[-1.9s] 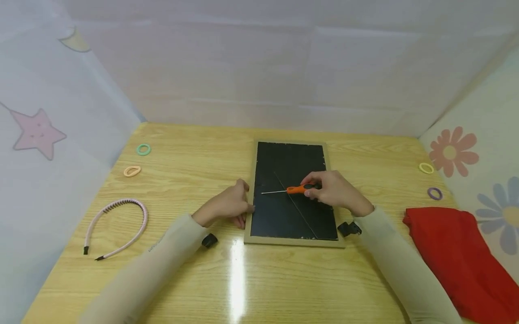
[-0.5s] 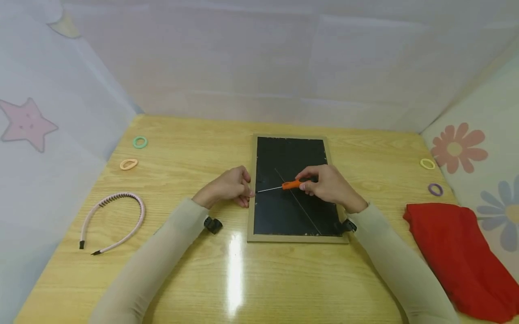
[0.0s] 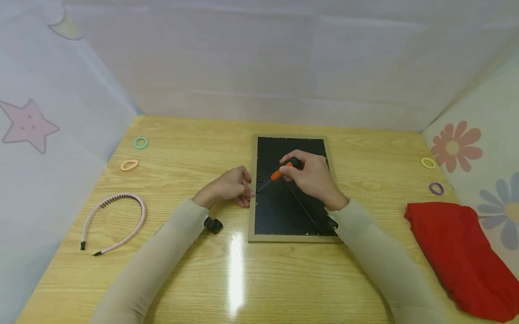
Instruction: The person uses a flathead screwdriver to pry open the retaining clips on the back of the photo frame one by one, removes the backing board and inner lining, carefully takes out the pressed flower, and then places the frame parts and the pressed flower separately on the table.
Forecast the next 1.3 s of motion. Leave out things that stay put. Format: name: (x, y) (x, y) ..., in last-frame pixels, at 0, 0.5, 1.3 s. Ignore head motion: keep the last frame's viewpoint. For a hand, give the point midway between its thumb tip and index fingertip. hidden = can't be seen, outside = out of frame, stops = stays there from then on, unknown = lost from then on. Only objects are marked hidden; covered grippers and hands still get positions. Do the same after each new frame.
orange-handled screwdriver: (277, 175) (255, 170) (264, 171)
right hand: (273, 167) (241, 163) (252, 162)

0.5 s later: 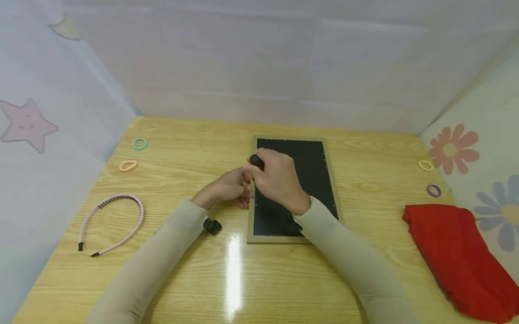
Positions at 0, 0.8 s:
right hand: (240, 164) (252, 163)

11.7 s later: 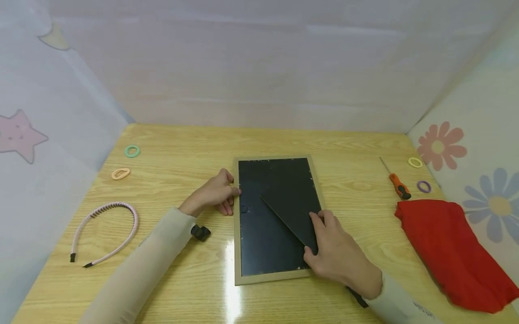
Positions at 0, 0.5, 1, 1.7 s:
black backing board with stand: (280, 212) (281, 212) (284, 213) (298, 187)
right hand: (301, 230) (302, 226) (307, 228) (334, 227)

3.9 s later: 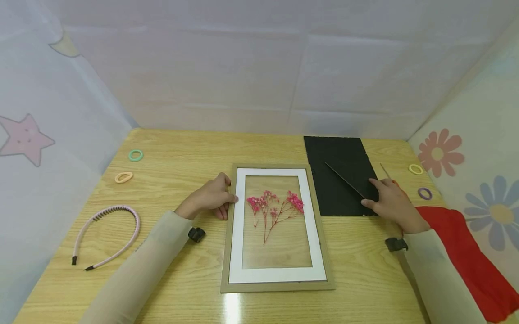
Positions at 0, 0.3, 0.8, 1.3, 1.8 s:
right hand: (360, 191) (360, 192) (360, 191) (328, 176) (288, 189)

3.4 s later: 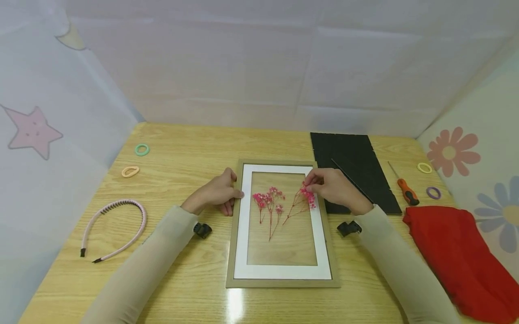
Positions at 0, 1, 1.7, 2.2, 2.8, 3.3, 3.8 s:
dense magenta pressed flower sprig: (302, 202) (354, 215) (348, 230) stops
right hand: (300, 187) (351, 200) (339, 213) (339, 206) (322, 181) (296, 179) (265, 183)

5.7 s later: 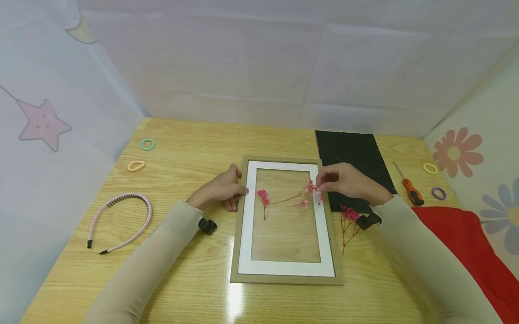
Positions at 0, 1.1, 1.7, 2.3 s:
long pale pink pressed flower sprig: (302, 194) (387, 229) (376, 242) (376, 242)
right hand: (311, 188) (388, 221) (369, 206) (263, 190)

